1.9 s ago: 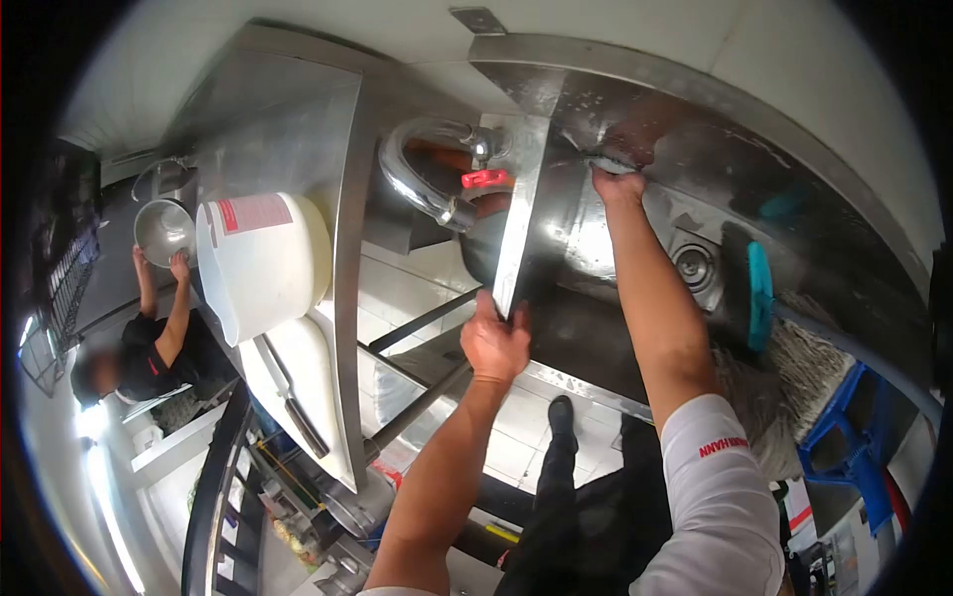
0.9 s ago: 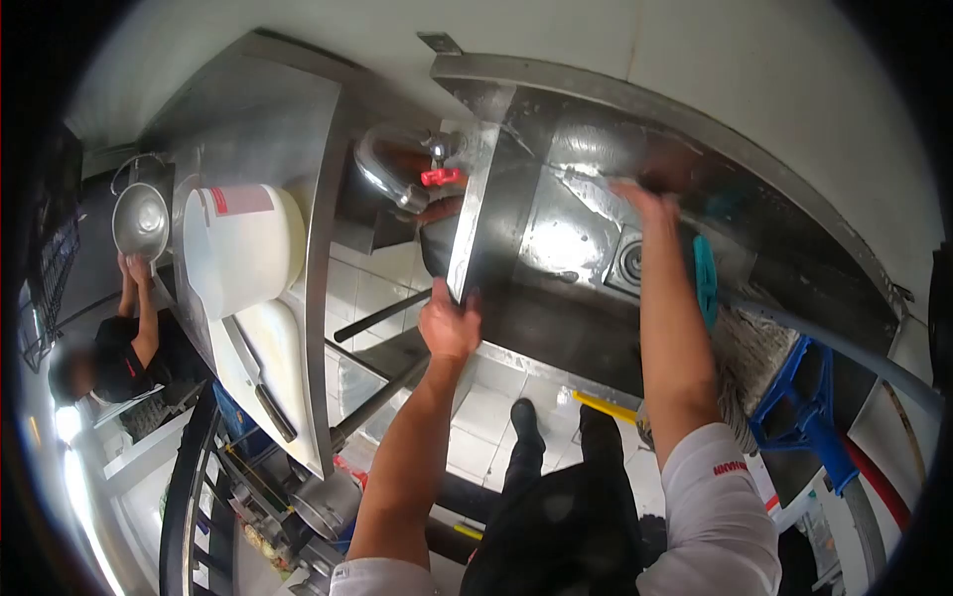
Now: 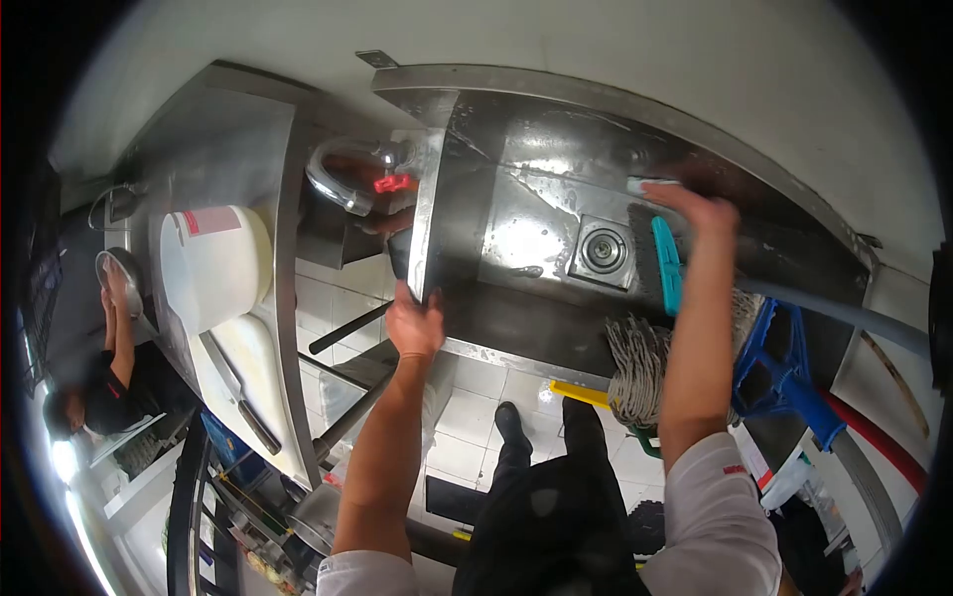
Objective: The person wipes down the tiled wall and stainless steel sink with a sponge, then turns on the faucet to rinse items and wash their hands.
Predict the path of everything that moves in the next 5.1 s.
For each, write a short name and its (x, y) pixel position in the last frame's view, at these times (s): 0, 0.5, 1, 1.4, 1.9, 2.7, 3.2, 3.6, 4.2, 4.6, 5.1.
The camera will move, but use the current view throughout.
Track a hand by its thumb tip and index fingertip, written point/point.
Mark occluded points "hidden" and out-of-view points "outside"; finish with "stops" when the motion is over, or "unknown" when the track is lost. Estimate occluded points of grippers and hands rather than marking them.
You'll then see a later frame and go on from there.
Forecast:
green-grey sponge: (652, 186) (693, 210) (780, 221) (776, 220) (858, 255) (773, 201) (278, 431) (215, 253) hidden hidden hidden
left hand: (435, 289)/(414, 293) (430, 285)/(411, 287) (435, 289)/(417, 292) (436, 290)/(418, 292) (437, 293)/(417, 293) (441, 295)/(414, 282) (281, 459)/(249, 402) (205, 259)/(202, 239) unknown
right hand: (724, 172)/(691, 140) (730, 194)/(722, 163) (818, 219)/(807, 174) (783, 184)/(775, 221) (836, 205)/(869, 233) (725, 167)/(756, 157) (310, 445)/(302, 389) (546, 337)/(574, 299) (553, 368)/(574, 341) (567, 370)/(576, 350) (564, 371)/(572, 350)

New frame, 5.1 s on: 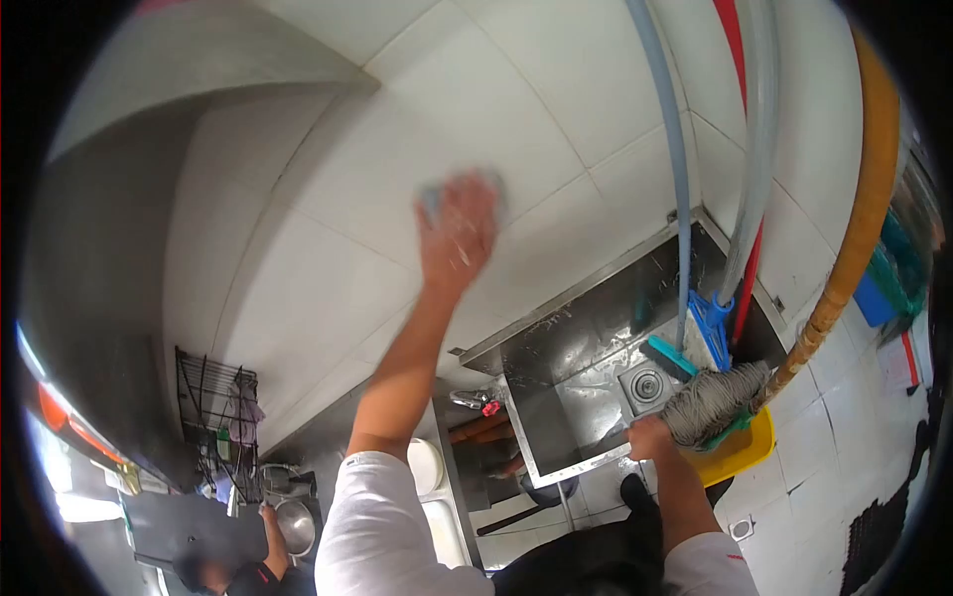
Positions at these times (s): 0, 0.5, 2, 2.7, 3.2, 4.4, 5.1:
green-grey sponge: (459, 200) (495, 125) outside (657, 108) (673, 147) (610, 123) (577, 206)
left hand: (487, 216)/(490, 178) (523, 144)/(526, 100) unknown

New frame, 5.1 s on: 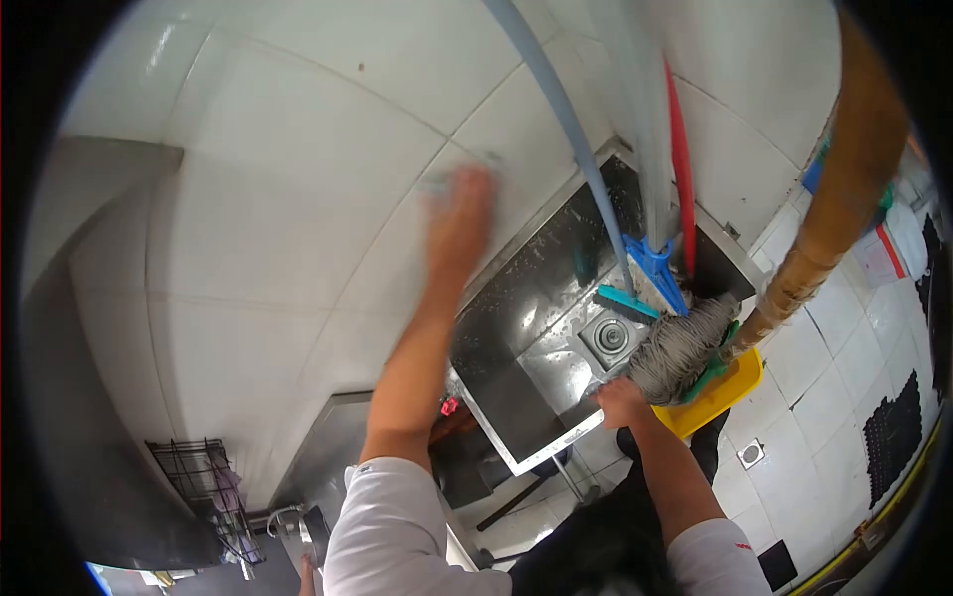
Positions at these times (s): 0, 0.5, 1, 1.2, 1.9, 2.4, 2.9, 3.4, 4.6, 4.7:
green-grey sponge: (462, 179) (317, 201) (430, 292) (512, 199) (554, 186) (561, 196) (294, 341) (386, 287) (306, 377) (358, 366)
left hand: (474, 209)/(478, 170) (349, 205)/(327, 179) (433, 319)/(446, 288) (502, 241)/(523, 202) (552, 213)/(567, 182) (568, 216)/(570, 189) (317, 354)/(299, 343) (399, 301)/(397, 286) (316, 356)/(317, 377) (345, 354)/(352, 373)

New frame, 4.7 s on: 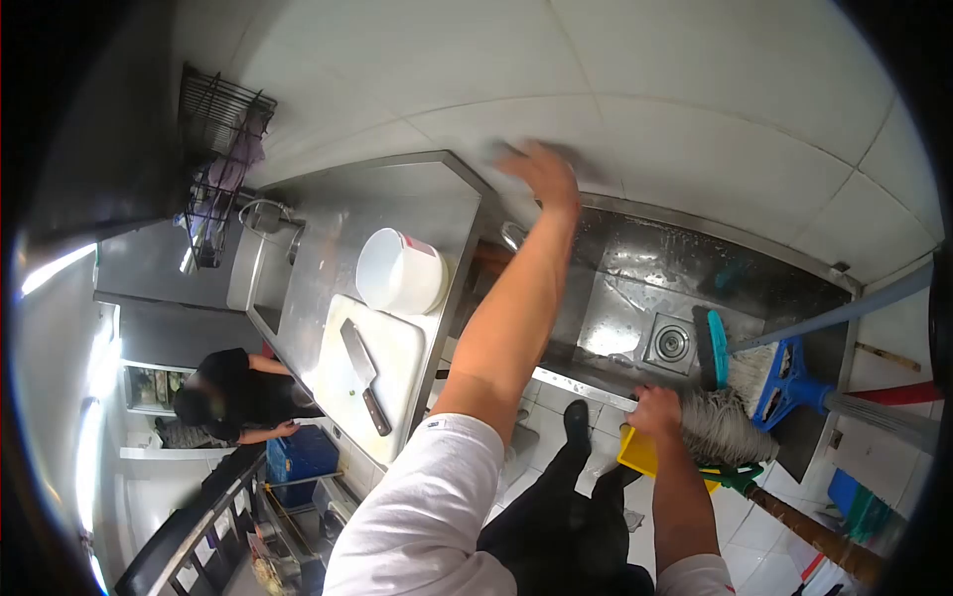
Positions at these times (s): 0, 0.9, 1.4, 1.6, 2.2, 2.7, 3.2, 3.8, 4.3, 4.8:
green-grey sponge: (514, 155) outside outside (489, 89) (578, 108) hidden outside (261, 32) (316, 106) (453, 123)
left hand: (520, 134)/(494, 153) (436, 0)/outside outside (497, 102)/(496, 65) (566, 128)/(594, 106) unknown
right hand: (628, 409)/(637, 390) (630, 410)/(636, 391) (630, 410)/(637, 391) (634, 411)/(640, 394) (631, 410)/(641, 393) (632, 409)/(641, 394) (630, 410)/(642, 393) (610, 403)/(625, 363) (612, 404)/(617, 368) (610, 406)/(617, 367)

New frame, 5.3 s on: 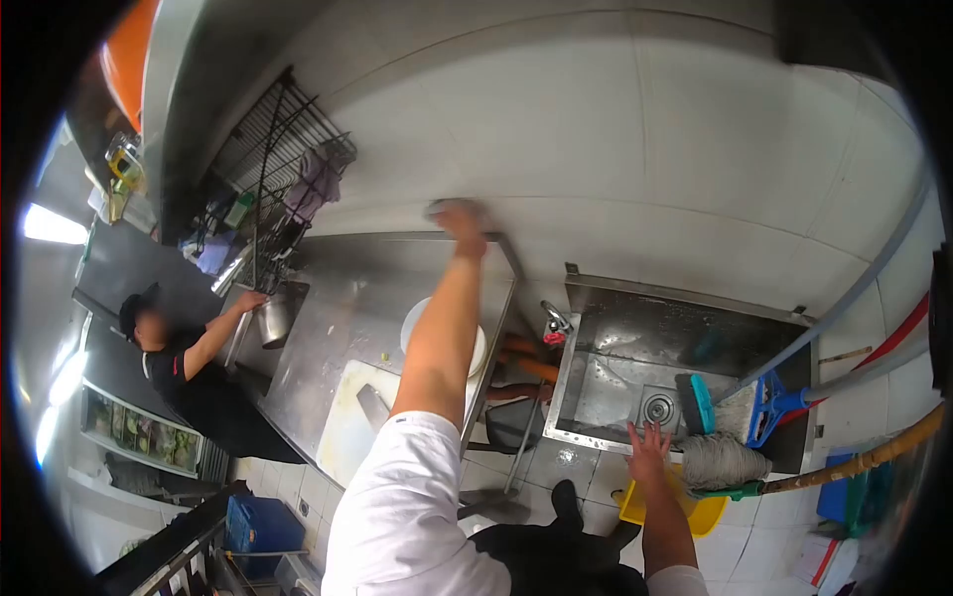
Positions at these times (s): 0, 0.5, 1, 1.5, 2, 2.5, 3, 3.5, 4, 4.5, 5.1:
green-grey sponge: (453, 212) (479, 211) (491, 193) (423, 328) (421, 332) (604, 359) (651, 439) (748, 479) hidden (904, 350) (908, 315)
string mop with wooden handle and green clamp: (792, 483) (792, 483) (792, 483) (792, 483) (792, 483) (810, 481) (802, 469) (805, 460) (815, 466) stops
left hand: (452, 198)/(451, 203) (458, 204)/(467, 201) (500, 196)/(487, 187) (419, 312)/(424, 304) (427, 324)/(423, 307) (590, 356)/(598, 344) (647, 434)/(650, 425) (748, 477)/(754, 457) (914, 429)/(919, 398) (902, 377)/(896, 342) (904, 332)/(889, 306)
right hand: (626, 455)/(631, 420) (623, 455)/(630, 418) (626, 453)/(630, 419) (617, 472)/(636, 445) (749, 520)/(772, 511) (837, 447)/(839, 437) (812, 442)/(790, 453) (790, 454)/(798, 442) (861, 495)/(871, 480) (834, 503)/(838, 490) (780, 568)/(782, 562)

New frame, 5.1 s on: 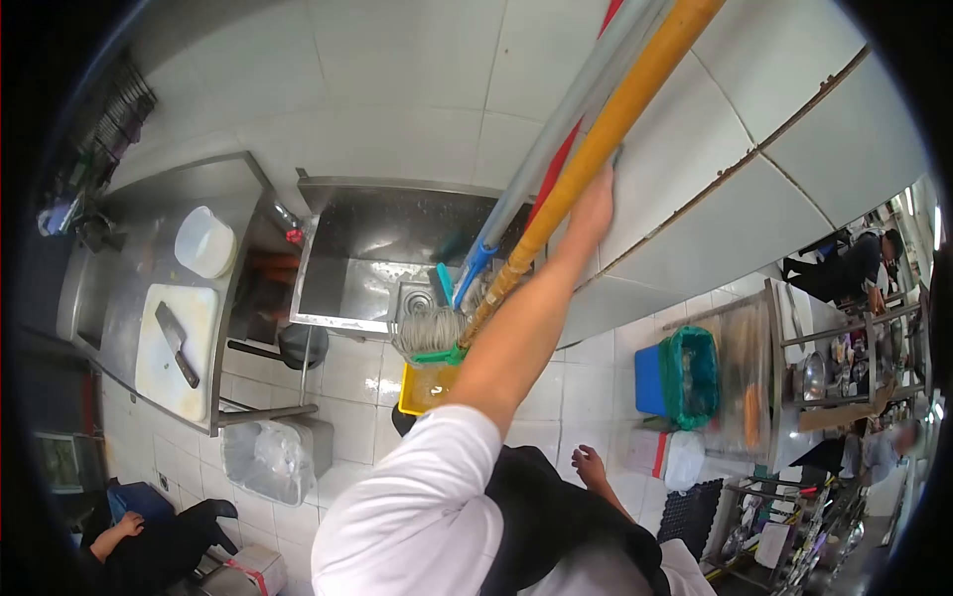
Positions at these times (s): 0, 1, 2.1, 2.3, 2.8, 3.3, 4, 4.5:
green-grey sponge: (614, 155) (575, 288) (398, 325) (349, 315) (341, 323) (364, 320) stops
string mop with wooden handle and green clamp: (499, 291) (499, 291) (499, 291) (499, 291) (499, 291) (499, 291) (480, 408) (475, 415)
left hand: (601, 166)/(589, 153) (568, 314)/(569, 285) (396, 327)/(397, 329) (359, 312)/(360, 317) (349, 322)/(347, 322) (367, 317)/(363, 323) (362, 329)/(371, 313) (363, 329)/(367, 315)
right hand: (573, 447)/(578, 443) (552, 391)/(550, 388) (409, 311)/(415, 310) (414, 303)/(419, 306) (414, 303)/(416, 304) (412, 304)/(414, 302) (494, 390)/(505, 385) (494, 455)/(490, 453)

